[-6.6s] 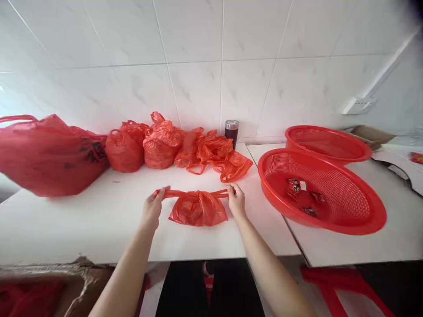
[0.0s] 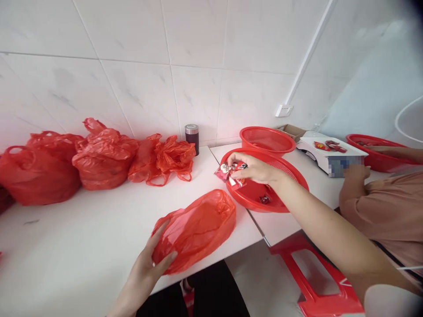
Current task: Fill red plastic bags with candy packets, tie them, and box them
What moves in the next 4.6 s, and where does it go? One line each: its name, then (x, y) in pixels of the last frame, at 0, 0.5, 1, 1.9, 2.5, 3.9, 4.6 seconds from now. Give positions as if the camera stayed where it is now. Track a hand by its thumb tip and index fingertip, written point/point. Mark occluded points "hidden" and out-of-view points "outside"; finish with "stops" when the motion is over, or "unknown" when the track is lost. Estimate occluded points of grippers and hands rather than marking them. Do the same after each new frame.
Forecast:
red plastic bag: (196, 231) (185, 236) (188, 237) (188, 238) (191, 237) (193, 235) (190, 240)
bunch of red and white candy packets: (233, 173) (190, 221) (184, 230) (185, 236) (192, 231) stops
bunch of dark red candy packets: (265, 198) (265, 198) (265, 198) (265, 198) (265, 198) (232, 200) (199, 224)
left hand: (176, 245)/(169, 219) (171, 254)/(160, 225) (171, 252)/(158, 225) (172, 253)/(158, 228) (174, 252)/(161, 228) (175, 249)/(162, 227) (173, 254)/(160, 229)
right hand: (230, 179)/(229, 171) (188, 228)/(178, 215) (184, 227)/(182, 215) (192, 215)/(193, 219) (205, 236)/(207, 214) (227, 212)/(227, 200) (202, 224)/(203, 216)

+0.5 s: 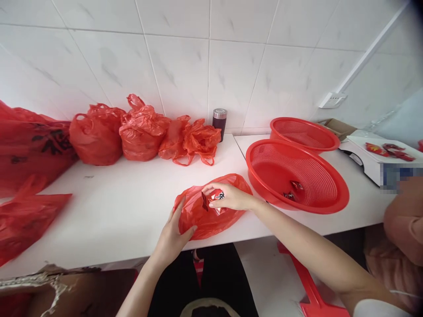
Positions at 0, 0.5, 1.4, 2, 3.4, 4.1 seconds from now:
bunch of red and white candy packets: (215, 199) (207, 206) (208, 210) (215, 208) stops
bunch of dark red candy packets: (293, 190) (293, 190) (293, 190) (293, 190) (260, 188) (221, 204)
right hand: (211, 205)/(202, 192) (206, 203)/(204, 193) (215, 195)/(215, 198) (223, 217)/(226, 197) (252, 198)/(253, 187) (225, 204)/(226, 198)

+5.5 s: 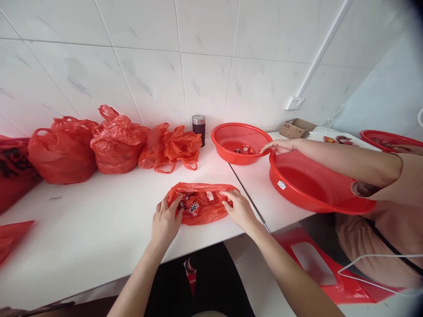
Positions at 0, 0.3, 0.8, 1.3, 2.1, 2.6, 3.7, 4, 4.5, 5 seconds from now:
red plastic bag: (202, 203) (198, 200) (201, 207) (196, 194) (182, 199) (172, 229) (175, 226) (179, 218) (182, 213) (186, 205)
left hand: (179, 208)/(181, 195) (162, 205)/(154, 191) (168, 213)/(169, 215) (160, 165)/(160, 156) (127, 134)/(136, 146) (139, 162)/(155, 158) (157, 195)/(170, 183) (141, 216)/(148, 218) (174, 190)/(174, 197) (174, 186)/(173, 193)
right hand: (225, 201)/(220, 193) (241, 188)/(239, 185) (239, 214)/(239, 212) (246, 180)/(245, 185) (239, 126)/(242, 132) (132, 169)/(130, 170) (168, 191)/(164, 196) (203, 185)/(205, 192) (191, 202)/(193, 198) (204, 192)/(203, 189)

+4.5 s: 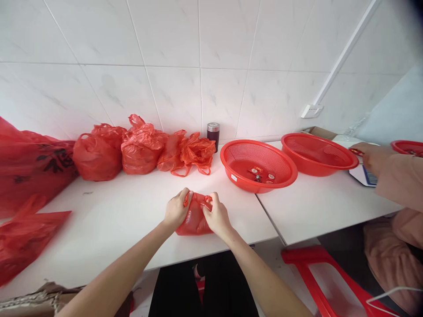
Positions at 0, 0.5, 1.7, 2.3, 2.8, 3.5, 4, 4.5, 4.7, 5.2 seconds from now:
red plastic bag: (196, 216) (199, 208) (197, 208) (198, 205) (205, 210) (77, 227) (66, 227) (52, 227) stops
red plastic bag: hidden hidden hidden hidden (201, 151) (201, 151) (201, 151) (201, 151) (201, 151) (203, 140)
left hand: (190, 192)/(189, 200) (188, 189)/(187, 196) (179, 187)/(181, 195) (170, 186)/(172, 191) (202, 201)/(202, 197) (88, 199)/(82, 203) unknown
right hand: (205, 206)/(207, 201) (217, 197)/(216, 193) (209, 194)/(218, 192) (218, 188)/(222, 191) (226, 189)/(224, 191) (219, 191)/(221, 190) (218, 189)/(217, 185) (205, 177)/(202, 174) (195, 168)/(193, 163) (203, 137)/(202, 123)

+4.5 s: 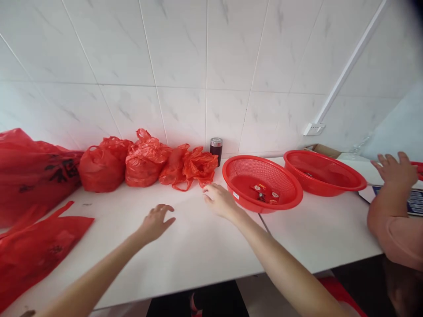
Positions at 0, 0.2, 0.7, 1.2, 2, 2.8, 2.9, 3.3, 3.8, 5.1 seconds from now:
red plastic bag: (205, 166) (205, 166) (207, 157) (190, 226) (196, 245) (205, 235) (203, 233) (210, 243) (215, 301) (195, 267)
red plastic colander basket: (262, 183) (262, 183) (262, 183) (262, 183) (262, 183) (262, 183) (262, 183) (262, 183) (254, 205) (247, 202)
dark candy packet: (260, 195) (260, 195) (260, 195) (260, 195) (260, 195) (260, 195) (260, 195) (260, 195) (260, 195) (194, 246)
left hand: (172, 218)/(173, 212) (182, 216)/(184, 211) (178, 209)/(177, 205) (179, 219)/(184, 222) (181, 223)/(185, 225) (181, 224)/(185, 223) (169, 224)/(175, 223) (172, 254)/(189, 234) (174, 278)/(185, 268) (167, 249)/(165, 227)
right hand: (207, 194)/(204, 191) (198, 183)/(196, 178) (207, 155)/(207, 141) (191, 266)/(178, 271) (215, 242)/(211, 243) (222, 256)/(211, 258) (239, 248)/(223, 237) (258, 210)/(253, 195) (248, 202)/(243, 190) (196, 259)/(184, 238)

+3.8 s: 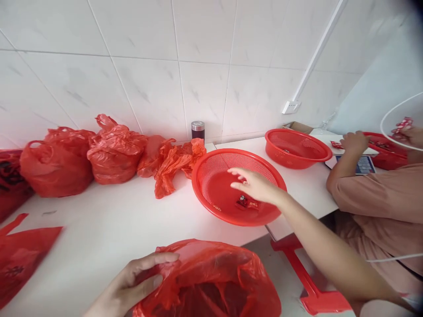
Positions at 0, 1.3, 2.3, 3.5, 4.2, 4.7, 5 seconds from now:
red plastic bag: (208, 282) (184, 255) (184, 249) (180, 250) (180, 254) stops
dark candy packet: (242, 202) (177, 237) (177, 237) (180, 233) (175, 236) (172, 238) (173, 239)
orange-red candy packet: (253, 204) (253, 204) (205, 193) (172, 238) (172, 260) stops
red candy packets with round white label: hidden (250, 205) hidden (248, 195) (182, 223) (183, 230) (189, 234)
left hand: (162, 274)/(174, 260) (152, 246)/(148, 223) (148, 248)/(147, 226) (151, 250)/(149, 228) (152, 248)/(149, 224) (153, 247)/(151, 225) (152, 249)/(150, 228)
right hand: (233, 185)/(228, 173) (185, 249)/(170, 231) (203, 198)/(197, 194) (251, 208)/(247, 198) (175, 238)/(170, 227) (183, 233)/(180, 232) (185, 229)/(185, 235)

